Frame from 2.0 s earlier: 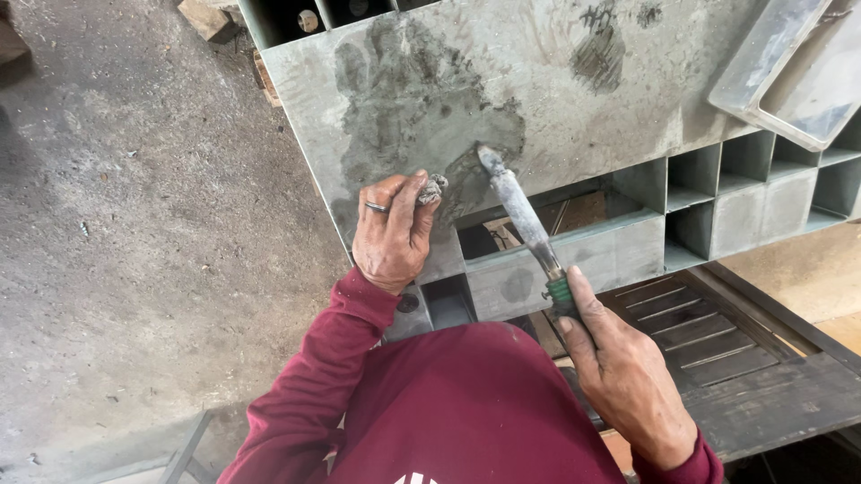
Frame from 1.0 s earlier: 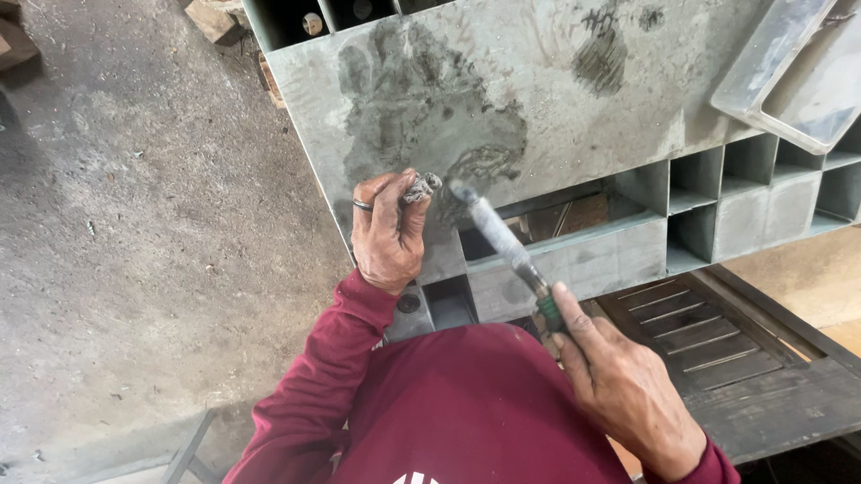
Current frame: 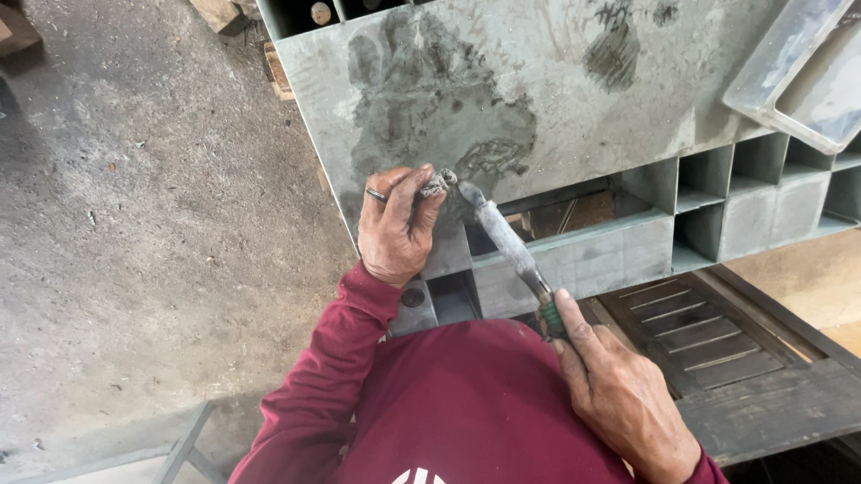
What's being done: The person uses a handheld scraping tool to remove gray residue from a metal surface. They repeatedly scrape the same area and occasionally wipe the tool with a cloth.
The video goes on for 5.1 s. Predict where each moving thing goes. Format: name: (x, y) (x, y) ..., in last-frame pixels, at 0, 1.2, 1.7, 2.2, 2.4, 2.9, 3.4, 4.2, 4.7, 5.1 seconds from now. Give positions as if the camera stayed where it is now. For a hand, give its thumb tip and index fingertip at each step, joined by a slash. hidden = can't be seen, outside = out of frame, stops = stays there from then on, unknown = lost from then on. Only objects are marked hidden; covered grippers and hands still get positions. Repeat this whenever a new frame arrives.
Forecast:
soldering iron with green collar: (535, 281) (534, 295) (538, 282) (535, 280) (539, 263) (529, 286) (535, 274) (526, 295) (584, 270) (607, 314)
crumpled gray wad: (436, 183) (437, 181) (435, 181) (434, 180) (434, 180) (436, 178) (436, 181) (435, 179) (454, 184) (479, 152)
left hand: (441, 194)/(426, 170) (442, 192)/(427, 169) (439, 191)/(425, 167) (438, 190)/(425, 167) (437, 189)/(425, 167) (439, 188)/(425, 167) (440, 189)/(425, 166) (437, 188)/(423, 167) (450, 202)/(448, 172) (481, 163)/(483, 138)
right hand: (556, 348)/(565, 283) (560, 369)/(565, 299) (564, 351)/(568, 282) (560, 349)/(565, 282) (558, 335)/(568, 268) (559, 351)/(563, 290) (558, 337)/(561, 275) (558, 360)/(554, 288) (597, 365)/(583, 296) (590, 407)/(573, 326)

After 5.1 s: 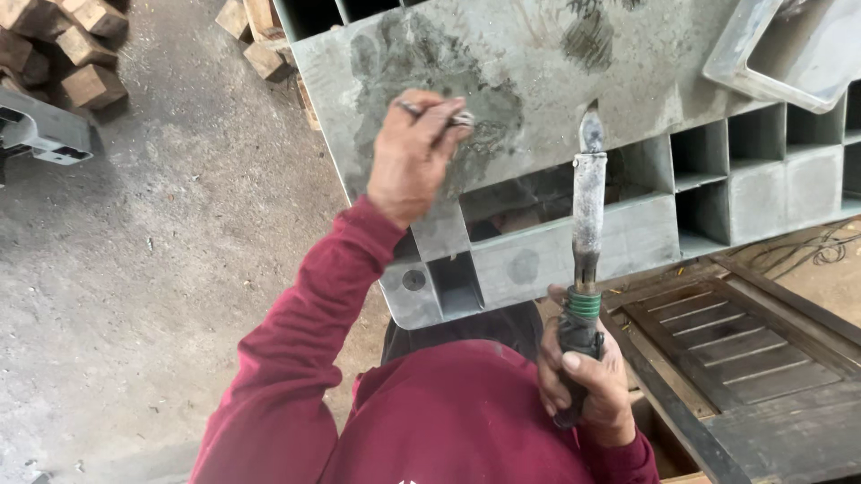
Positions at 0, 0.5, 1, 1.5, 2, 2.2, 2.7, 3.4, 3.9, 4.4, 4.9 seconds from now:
soldering iron with green collar: (585, 266) (578, 257) (549, 265) (502, 266) (485, 256) (479, 246) (471, 252) (476, 261) (482, 258) (488, 256) (492, 257)
crumpled gray wad: (459, 120) (454, 172) (453, 165) (439, 86) (441, 89) (442, 97) (444, 99) (441, 99) (442, 101) (448, 94) (417, 97)
left hand: (461, 131)/(461, 107) (457, 184)/(462, 168) (452, 167)/(450, 155) (441, 83)/(432, 64) (441, 86)/(434, 62) (444, 96)/(440, 70) (447, 96)/(444, 67) (447, 106)/(444, 68) (449, 99)/(444, 69) (445, 82)/(432, 53) (397, 181)/(388, 161)
right hand: (573, 356)/(557, 289) (559, 343)/(577, 293) (557, 332)/(574, 284) (506, 327)/(523, 289) (483, 316)/(508, 271) (477, 304)/(500, 258) (464, 310)/(493, 262) (474, 321)/(495, 279) (484, 315)/(507, 264) (493, 313)/(514, 263) (509, 316)/(520, 260)

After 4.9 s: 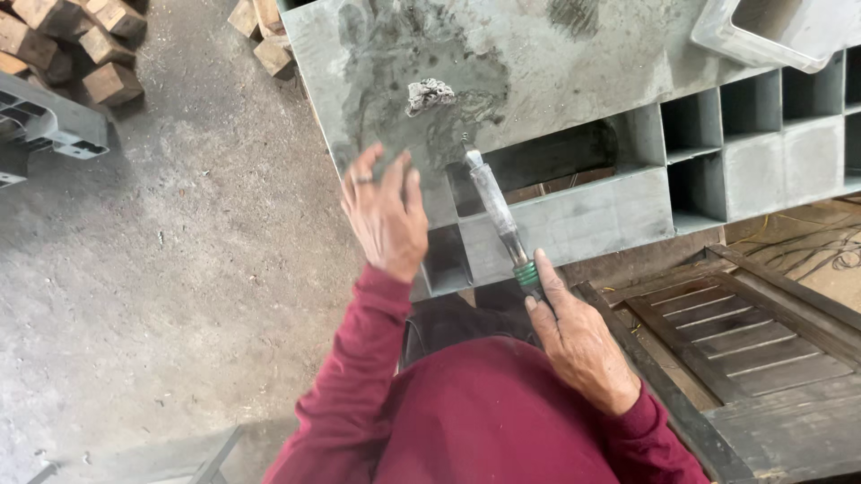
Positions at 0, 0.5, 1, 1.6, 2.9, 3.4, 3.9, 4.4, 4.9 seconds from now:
soldering iron with green collar: (514, 246) (512, 247) (521, 255) (503, 257) (472, 252) (479, 251) (480, 257) (474, 257) (474, 251)
left hand: (416, 177)/(406, 158) (423, 203)/(410, 174) (435, 202)/(409, 171) (443, 203)/(410, 169) (422, 209)/(418, 172) (421, 205)/(416, 169) (421, 204)/(416, 168) (407, 185)/(409, 162) (408, 156)/(420, 131)
right hand: (534, 304)/(543, 247) (531, 305)/(540, 247) (538, 312)/(545, 261) (518, 312)/(527, 262) (475, 310)/(496, 256) (487, 304)/(502, 258) (486, 313)/(502, 267) (479, 313)/(499, 262) (477, 303)/(499, 255)

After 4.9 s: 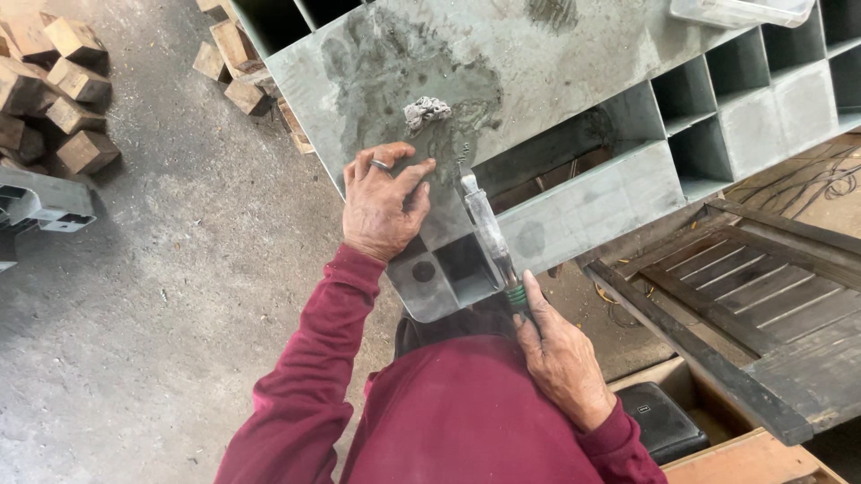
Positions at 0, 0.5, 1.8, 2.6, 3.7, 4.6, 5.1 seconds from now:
soldering iron with green collar: (506, 269) (504, 268) (511, 267) (508, 263) (540, 271) (540, 268) (583, 260)
crumpled gray wad: (426, 112) (426, 112) (426, 112) (426, 112) (426, 112) (426, 112) (465, 106)
left hand: (424, 190)/(432, 164) (423, 189)/(429, 166) (429, 184)/(431, 159) (430, 181)/(430, 155) (423, 174)/(418, 146) (424, 167)/(419, 138) (466, 122)/(462, 100)
right hand: (520, 321)/(531, 269) (515, 317)/(526, 266) (526, 319)/(536, 267) (522, 315)/(533, 262) (559, 323)/(561, 279) (553, 341)/(550, 288) (597, 328)/(573, 285)

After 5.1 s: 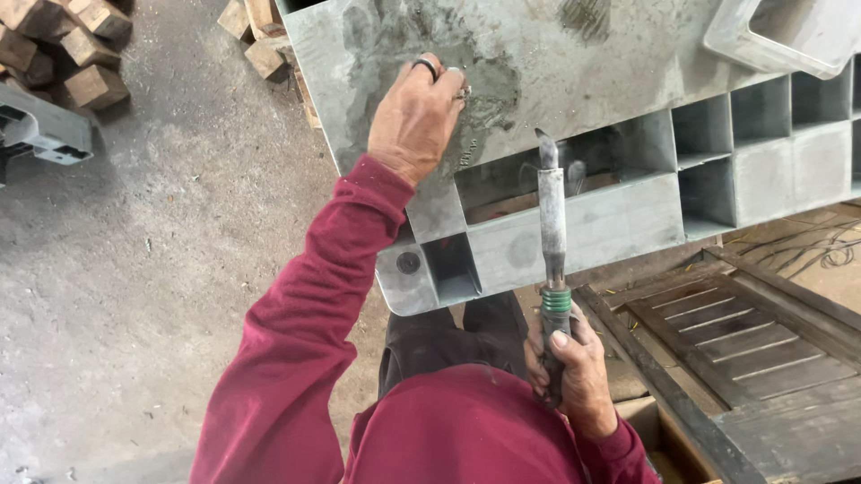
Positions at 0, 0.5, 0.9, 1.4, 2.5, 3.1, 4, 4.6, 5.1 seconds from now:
soldering iron with green collar: (554, 266) (574, 262) (556, 269) (557, 231) (575, 213) (571, 213) (545, 230) (533, 237) (519, 244)
crumpled gray wad: (461, 91) (465, 106) (413, 82) (419, 91) (416, 90) (413, 88) stops
left hand: (461, 109)/(459, 85) (467, 129)/(470, 114) (419, 98)/(412, 80) (428, 101)/(415, 74) (426, 100)/(411, 74) (425, 98)/(408, 73) (426, 98)/(410, 69) (421, 91)/(407, 61) (421, 90)/(407, 61)
right hand: (556, 336)/(541, 293) (566, 343)/(571, 294) (580, 327)/(586, 279) (592, 279)/(589, 236) (619, 249)/(610, 198) (611, 247)/(601, 194) (571, 281)/(578, 228) (556, 277)/(561, 227) (542, 289)/(550, 238)

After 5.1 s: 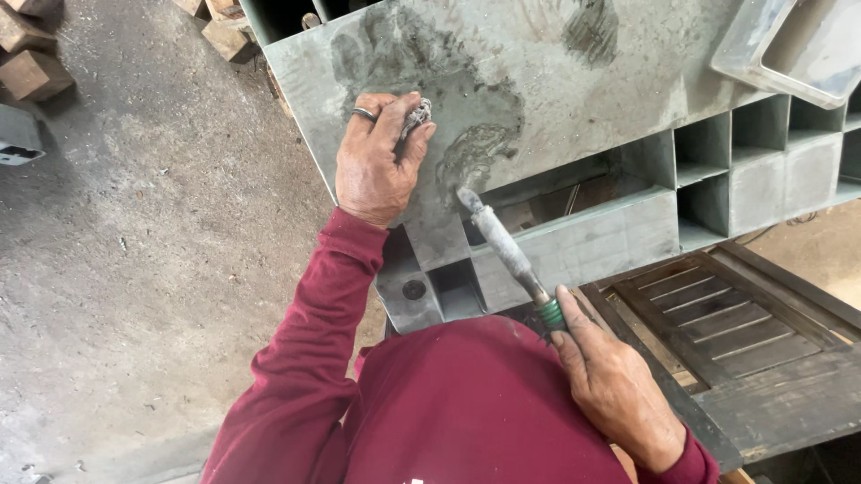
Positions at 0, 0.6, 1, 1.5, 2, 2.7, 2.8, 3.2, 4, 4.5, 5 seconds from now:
soldering iron with green collar: (531, 286) (524, 285) (525, 282) (526, 279) (539, 276) (544, 276) (544, 283) (543, 282) (543, 290) (539, 285) (546, 266)
crumpled gray wad: (418, 114) (417, 113) (417, 110) (417, 112) (427, 120) (435, 199) stops
left hand: (428, 127)/(413, 97) (429, 125)/(413, 95) (429, 124)/(414, 94) (428, 126)/(413, 96) (433, 136)/(424, 109) (440, 212)/(435, 188) stops
right hand: (556, 334)/(562, 280) (549, 335)/(555, 282) (550, 333)/(557, 281) (548, 329)/(557, 277) (561, 329)/(570, 282) (572, 335)/(575, 283) (569, 338)/(572, 285) (571, 338)/(574, 282) (571, 349)/(572, 290) (566, 343)/(571, 286) (573, 324)/(578, 265)

